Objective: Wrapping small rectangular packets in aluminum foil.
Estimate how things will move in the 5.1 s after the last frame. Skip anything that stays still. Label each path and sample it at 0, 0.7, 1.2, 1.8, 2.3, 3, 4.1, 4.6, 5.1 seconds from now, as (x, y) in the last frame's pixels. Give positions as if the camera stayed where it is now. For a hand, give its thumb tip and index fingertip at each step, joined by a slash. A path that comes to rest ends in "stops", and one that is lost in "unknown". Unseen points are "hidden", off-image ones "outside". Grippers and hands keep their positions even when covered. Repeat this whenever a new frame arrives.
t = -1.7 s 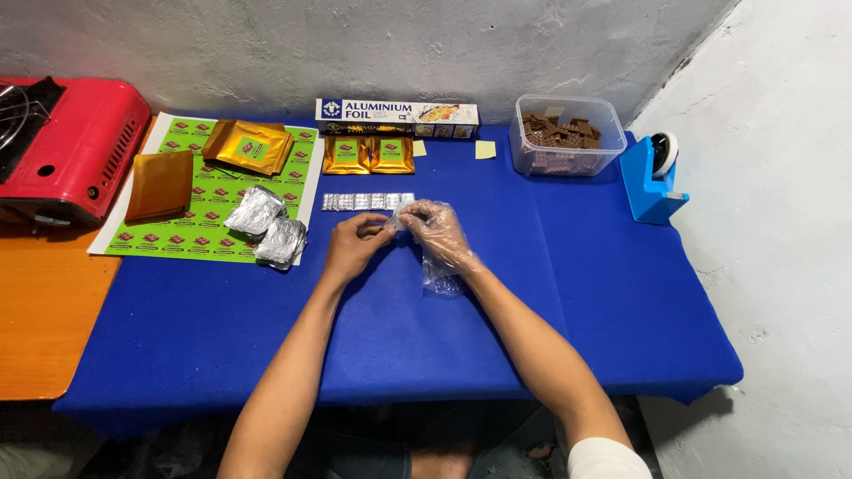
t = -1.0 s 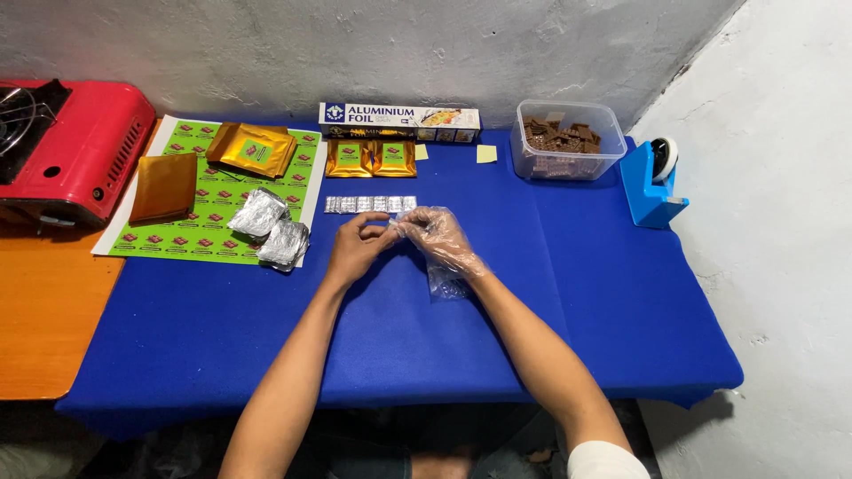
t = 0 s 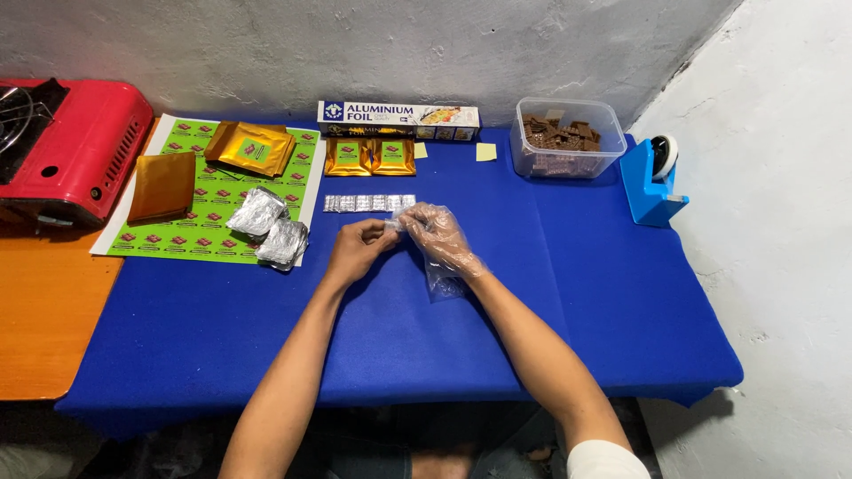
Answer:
left hand: (398, 235)/(396, 224) (400, 233)/(401, 227) (399, 232)/(395, 225) (396, 229)/(383, 210) (393, 224)/(378, 206) (389, 222)/(379, 203) (382, 215)/(382, 212) (369, 211)/(368, 201) (382, 215)/(377, 207)
right hand: (398, 216)/(398, 222) (392, 215)/(387, 226) (380, 222)/(377, 222) (375, 205)/(369, 231) (405, 197)/(397, 191) (390, 207)/(382, 219) (390, 219)/(392, 214) stops

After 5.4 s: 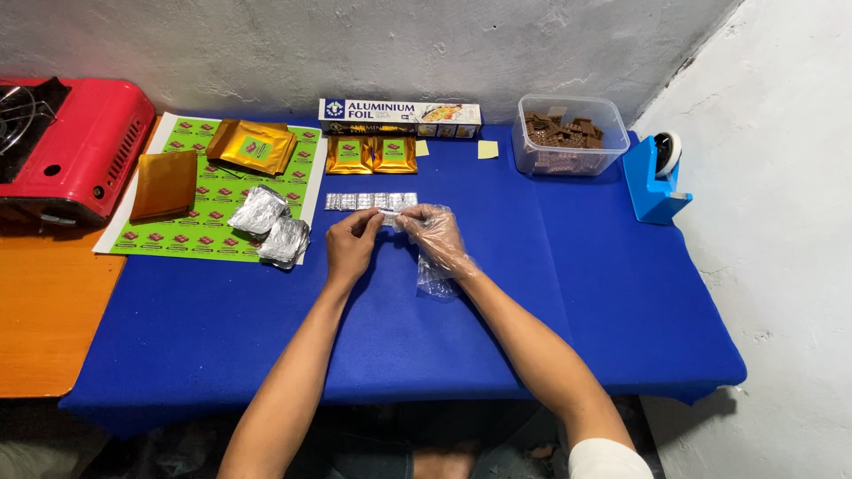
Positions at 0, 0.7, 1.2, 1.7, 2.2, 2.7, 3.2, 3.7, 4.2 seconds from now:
small foil-wrapped packet: (389, 216) (390, 219) (394, 213) (394, 217) (384, 207) (386, 207) (410, 197) (423, 200) (423, 200)
left hand: (383, 216)/(380, 210) (381, 220)/(387, 215) (380, 212)/(372, 200) (389, 221)/(380, 208) (379, 212)/(371, 206) (384, 214)/(375, 208) (372, 207)/(367, 203) (300, 204)/(330, 204) (300, 203)/(330, 205)
right hand: (394, 216)/(399, 211) (394, 218)/(398, 213) (397, 211)/(402, 205) (401, 212)/(402, 205) (385, 229)/(392, 200) (387, 224)/(397, 202) (405, 208)/(419, 191) (425, 209)/(434, 193) (424, 211)/(433, 192)

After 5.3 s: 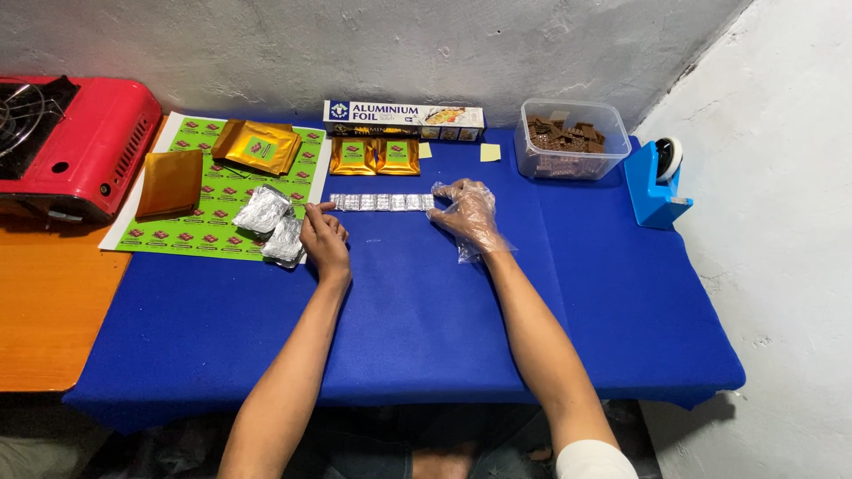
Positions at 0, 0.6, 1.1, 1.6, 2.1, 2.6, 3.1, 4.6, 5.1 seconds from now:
small aluminum foil sheet: (285, 239) (285, 239) (285, 239) (285, 239) (286, 247) (310, 238) (399, 232) (409, 247) (406, 246)
left hand: (306, 204)/(335, 206) (308, 203)/(338, 206) (354, 211)/(360, 222) (272, 241)/(248, 259) (269, 264)/(246, 258) (307, 250)/(275, 248) (401, 245)/(388, 240) (405, 252)/(409, 246) (404, 251)/(407, 243)
right hand: (428, 213)/(436, 196) (427, 214)/(437, 194) (443, 210)/(447, 187) (442, 213)/(445, 193) (444, 211)/(445, 193) (446, 208)/(450, 191) (411, 228)/(414, 237) (561, 150)/(552, 137) (557, 147)/(544, 134)

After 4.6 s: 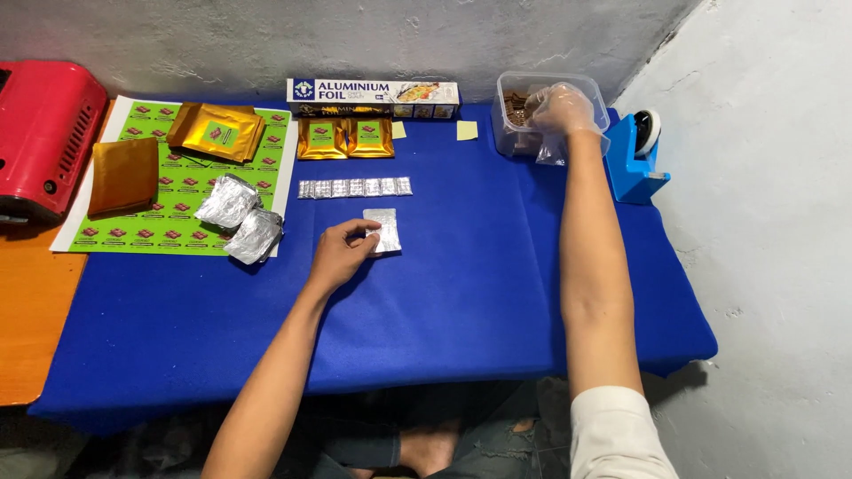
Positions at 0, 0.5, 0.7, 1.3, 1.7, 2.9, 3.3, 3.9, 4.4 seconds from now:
brown chocolate piece: hidden hidden hidden (471, 121) (371, 223) (368, 226) (369, 228) stops
left hand: (378, 236)/(382, 229) (377, 235)/(380, 227) (378, 235)/(380, 226) (375, 233)/(373, 216) (369, 228)/(361, 215) (363, 230)/(357, 213) (363, 232)/(350, 214) (367, 232)/(363, 226) (370, 234)/(366, 223)
right hand: (535, 123)/(526, 109) (532, 120)/(519, 106) (540, 116)/(525, 112) (474, 126)/(475, 124) (383, 225)/(384, 225) (381, 227)/(377, 225) (380, 232)/(378, 229) (382, 237)/(380, 235) (384, 232)/(385, 236)

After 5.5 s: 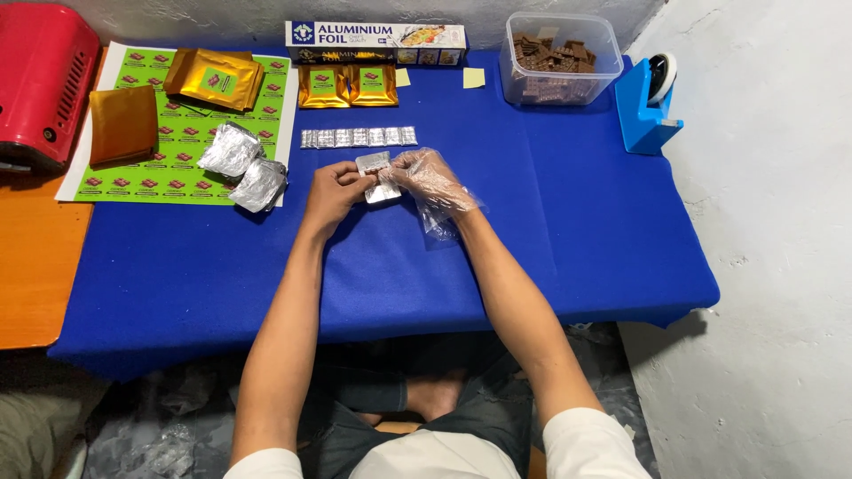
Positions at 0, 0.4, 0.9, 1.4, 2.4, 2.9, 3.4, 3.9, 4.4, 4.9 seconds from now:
small aluminum foil sheet: (378, 177) (379, 177) (379, 177) (379, 178) (380, 183) (381, 195) (380, 204) (376, 175) (369, 175) (368, 176)
brown chocolate piece: (375, 176) (376, 175) (376, 176) (377, 177) (378, 179) (385, 190) (381, 199) (379, 172) (371, 174) (371, 174)
left hand: (376, 181)/(371, 171) (375, 178)/(372, 170) (375, 179)/(371, 171) (376, 178)/(372, 171) (373, 178)/(372, 165) (374, 188)/(375, 178) (375, 200)/(373, 173) (373, 179)/(360, 157) stops
right hand: (387, 174)/(391, 179) (386, 175)/(390, 179) (387, 172)/(390, 175) (389, 174)/(389, 177) (384, 177)/(376, 164) (386, 167)/(386, 171) (387, 194)/(388, 197) (387, 164)/(384, 169) (380, 173)/(382, 177) (380, 181)/(382, 181)

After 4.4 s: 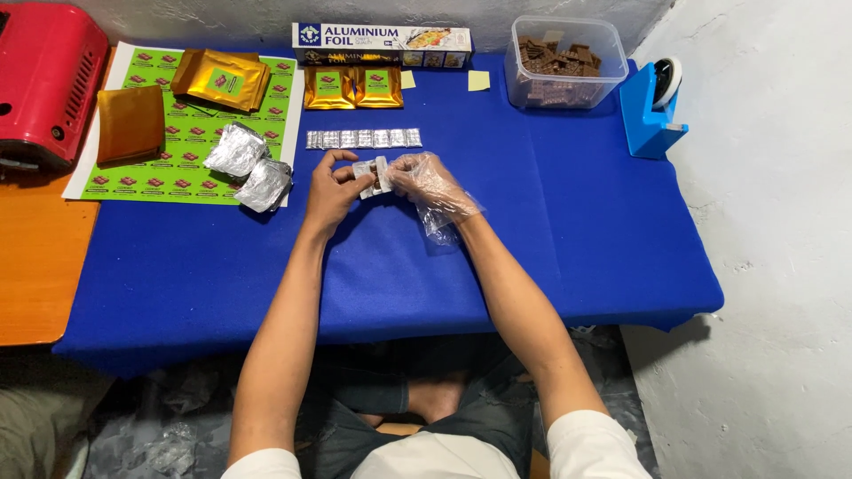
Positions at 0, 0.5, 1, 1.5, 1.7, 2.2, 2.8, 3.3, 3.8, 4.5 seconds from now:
left hand: (373, 180)/(356, 159) (373, 181)/(357, 159) (377, 179)/(360, 158) (378, 177)/(357, 157) (374, 177)/(352, 157) (372, 173)/(350, 155) (370, 171)/(340, 151) (385, 182)/(356, 159) stops
right hand: (384, 174)/(386, 179) (384, 183)/(386, 183) (382, 183)/(383, 183) (380, 182)/(381, 183) (373, 186)/(377, 184) (372, 193)/(377, 172) (385, 198)/(383, 159) (383, 181)/(388, 147) (384, 175)/(387, 141) (376, 181)/(382, 146)

